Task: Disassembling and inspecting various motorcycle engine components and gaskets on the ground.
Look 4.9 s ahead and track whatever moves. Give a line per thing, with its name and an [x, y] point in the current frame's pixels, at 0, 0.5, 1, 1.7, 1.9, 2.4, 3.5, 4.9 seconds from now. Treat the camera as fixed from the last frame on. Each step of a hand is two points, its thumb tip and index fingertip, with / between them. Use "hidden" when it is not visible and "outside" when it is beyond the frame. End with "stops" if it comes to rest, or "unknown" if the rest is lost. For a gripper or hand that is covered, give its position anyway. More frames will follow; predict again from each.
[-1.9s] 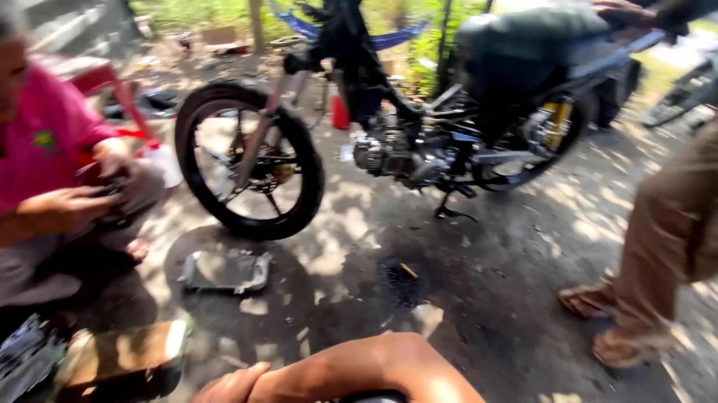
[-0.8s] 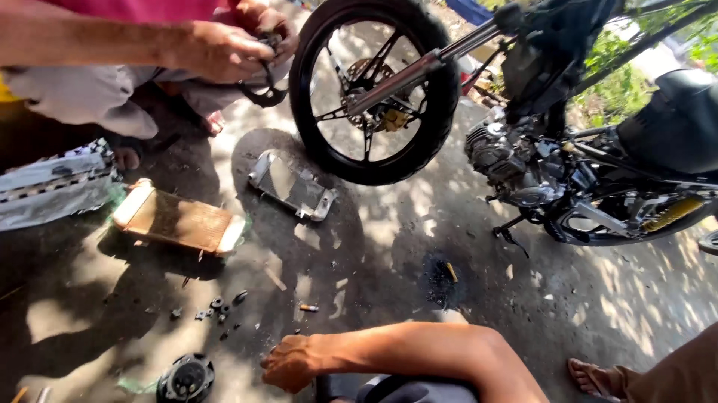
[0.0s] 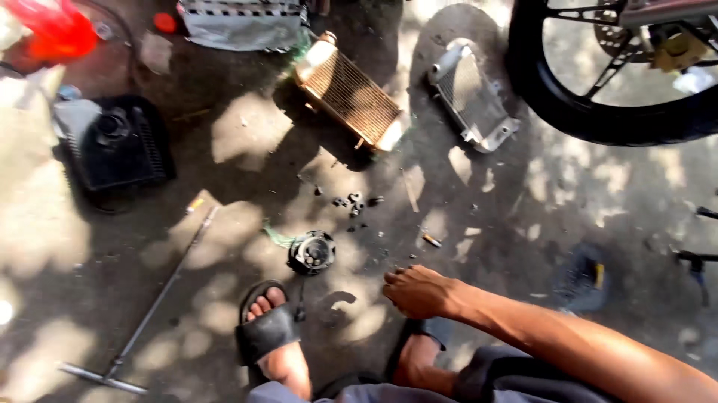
small metal mounting bracket: hidden hidden [421, 295] [373, 287] [378, 278] [387, 277] [388, 280] [388, 286]
right hand: [397, 302]/[396, 294] [423, 326]/[427, 319] [428, 304]/[421, 296] [389, 283]/[381, 284] [399, 278]/[390, 268] [398, 282]/[390, 271] [396, 288]/[390, 287] [399, 282]/[391, 279]

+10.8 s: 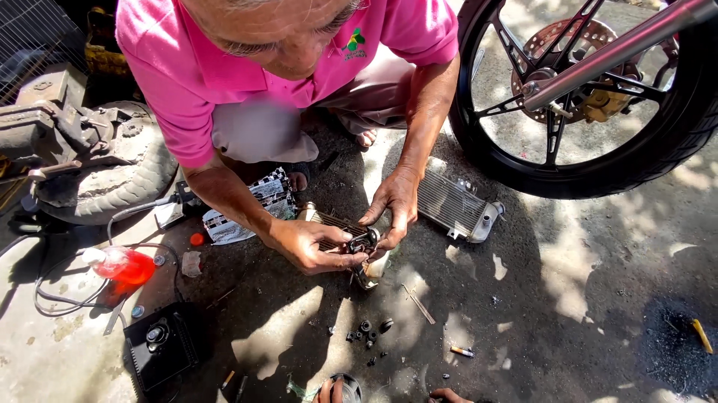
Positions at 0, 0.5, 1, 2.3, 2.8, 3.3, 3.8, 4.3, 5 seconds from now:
silver radiator: [451, 205] [451, 205] [451, 205] [451, 205] [444, 201] [446, 207] [363, 287] [255, 399] outside
dark ring-shaped fan mount: [361, 249] [361, 249] [353, 250] outside outside outside outside outside outside

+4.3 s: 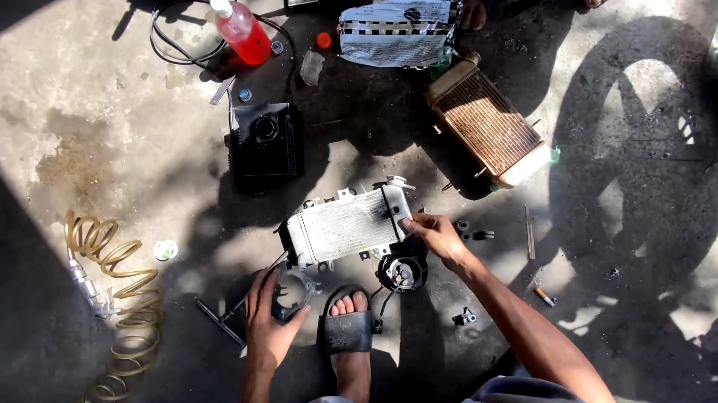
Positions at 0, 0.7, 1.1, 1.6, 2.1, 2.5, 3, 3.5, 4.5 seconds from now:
dark ring-shaped fan mount: [289, 296] [398, 279] [402, 272] [346, 229] [353, 238] [359, 237] [353, 232] [353, 232] [347, 237]
small metal mounting bracket: [467, 317] [467, 317] [467, 317] [467, 317] [467, 317] [467, 317] [467, 317] [475, 328] [356, 204]
left hand: [306, 313]/[277, 274] [401, 312]/[396, 272] [401, 300]/[404, 258] [336, 253]/[356, 213] [352, 263]/[324, 228] [350, 226]/[343, 212] [366, 224]/[346, 203] [448, 337]/[447, 308] [342, 232]/[330, 217]
right hand: [405, 223]/[401, 222] [432, 275]/[435, 270] [430, 267]/[434, 260] [421, 279]/[424, 269] [402, 264]/[408, 250] [365, 264]/[371, 244] [456, 358]/[456, 349] [476, 342]/[477, 312] [357, 195]/[352, 191]

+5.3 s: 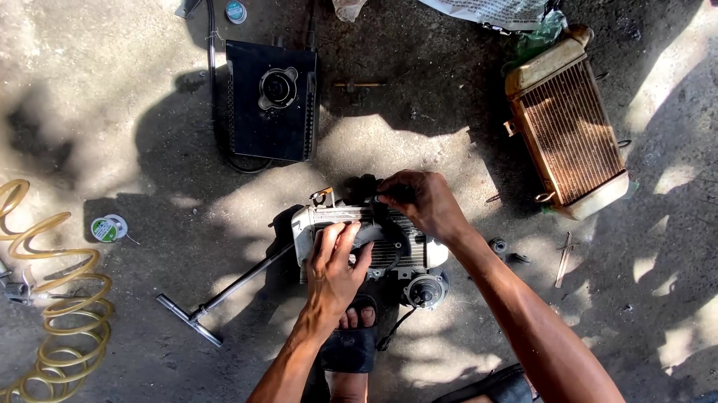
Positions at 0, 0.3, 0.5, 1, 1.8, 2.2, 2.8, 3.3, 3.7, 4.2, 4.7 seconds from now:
small metal mounting bracket: hidden hidden hidden hidden hidden hidden hidden hidden hidden [392, 293] [421, 295]
left hand: [372, 242]/[362, 228] [370, 242]/[361, 225] [368, 243]/[360, 226] [371, 242]/[362, 226] [373, 245]/[363, 229] [374, 243]/[362, 227] [375, 243]/[362, 227] [411, 333]/[409, 314] [406, 329]/[407, 310] [362, 301]/[364, 279] [364, 281]/[379, 268]
right hand: [380, 201]/[377, 196] [381, 201]/[375, 196] [381, 199]/[375, 196] [380, 202]/[374, 198] [381, 201]/[373, 198] [381, 202]/[374, 199] [382, 203]/[373, 191] [446, 199]/[449, 170] [505, 244]/[503, 230] [394, 305]/[391, 278] [426, 297]/[431, 280]

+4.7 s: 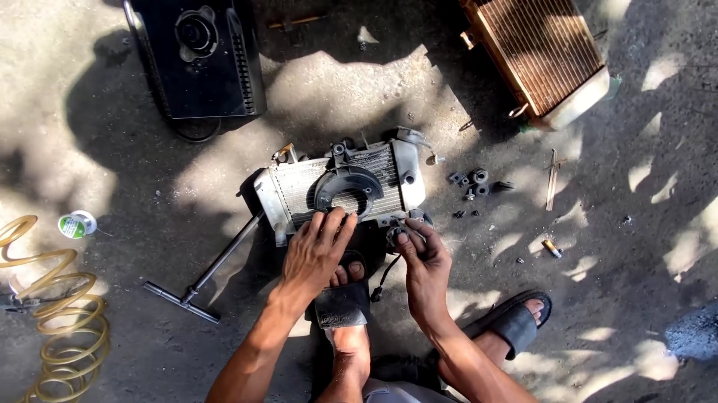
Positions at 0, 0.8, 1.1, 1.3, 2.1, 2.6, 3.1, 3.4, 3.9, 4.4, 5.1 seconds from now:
dark ring-shaped fan mount: [348, 195] [345, 194] [346, 195] [346, 197] [358, 193] [359, 192] [361, 193] [367, 204] [369, 205] [363, 191] [362, 191]
small metal mounting bracket: [399, 236] [385, 235] [388, 232] [388, 231] [397, 227] [398, 227] [394, 236] [391, 235] [386, 228] [382, 216] [381, 217]
left hand: [340, 232]/[352, 215] [346, 229]/[351, 220] [343, 231]/[350, 222] [347, 234]/[352, 223] [369, 221]/[377, 206] [369, 221]/[375, 207] [370, 226]/[373, 208] [371, 242]/[377, 228] [311, 168]/[339, 154] [327, 161]/[341, 148] [330, 161]/[341, 147]
right hand: [403, 237]/[408, 221] [392, 241]/[394, 238] [399, 238]/[401, 234] [398, 238]/[400, 234] [407, 231]/[409, 227] [409, 231]/[410, 227] [414, 237]/[413, 231] [387, 229]/[392, 219] [384, 219]/[383, 228] [380, 207]/[380, 214] [379, 206]/[380, 215]

